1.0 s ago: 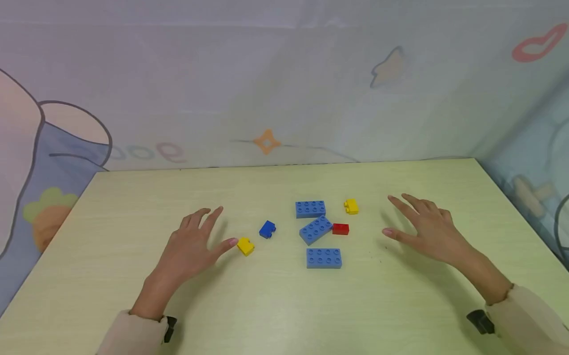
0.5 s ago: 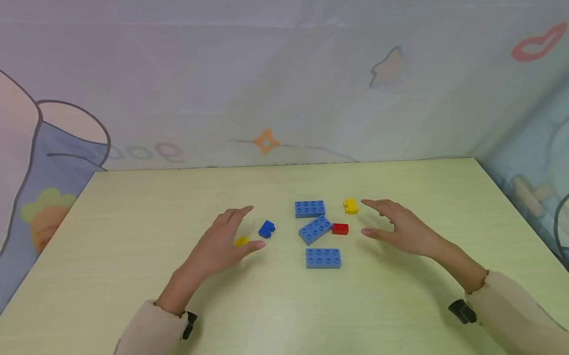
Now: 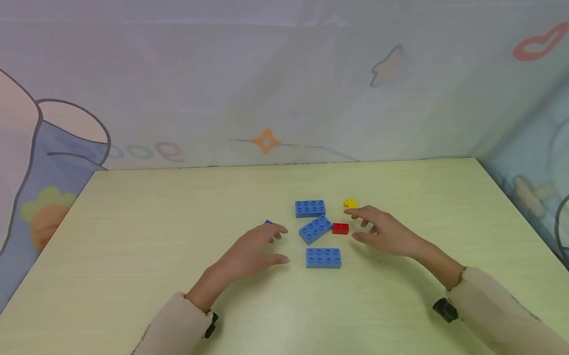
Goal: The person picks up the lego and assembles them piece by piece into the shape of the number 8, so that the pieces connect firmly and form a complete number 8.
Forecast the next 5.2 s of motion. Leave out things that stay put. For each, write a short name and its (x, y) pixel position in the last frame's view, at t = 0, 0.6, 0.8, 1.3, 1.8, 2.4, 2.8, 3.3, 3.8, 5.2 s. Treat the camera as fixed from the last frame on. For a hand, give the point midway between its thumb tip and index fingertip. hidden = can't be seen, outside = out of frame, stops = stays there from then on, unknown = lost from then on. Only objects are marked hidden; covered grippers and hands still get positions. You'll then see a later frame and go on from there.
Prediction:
small red lego brick: (340, 229) (340, 229) (340, 229) (340, 231) (341, 231) (343, 233) (342, 243) (340, 251) stops
left hand: (285, 241) (304, 251) stops
right hand: (344, 221) (339, 224) (339, 225) (340, 229) (336, 227) (336, 232) (335, 241) (332, 249) stops

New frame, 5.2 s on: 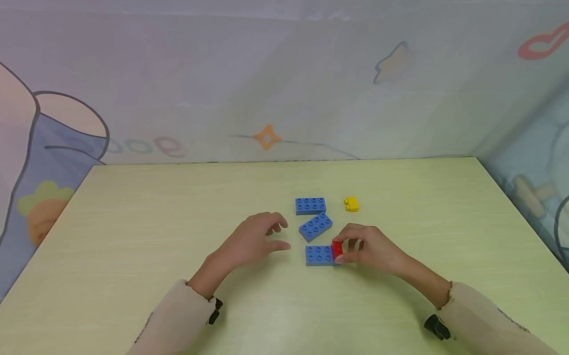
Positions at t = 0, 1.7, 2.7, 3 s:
small yellow lego brick: hidden (245, 241) (288, 242) hidden
left hand: (286, 234) (251, 239) (289, 239) unknown

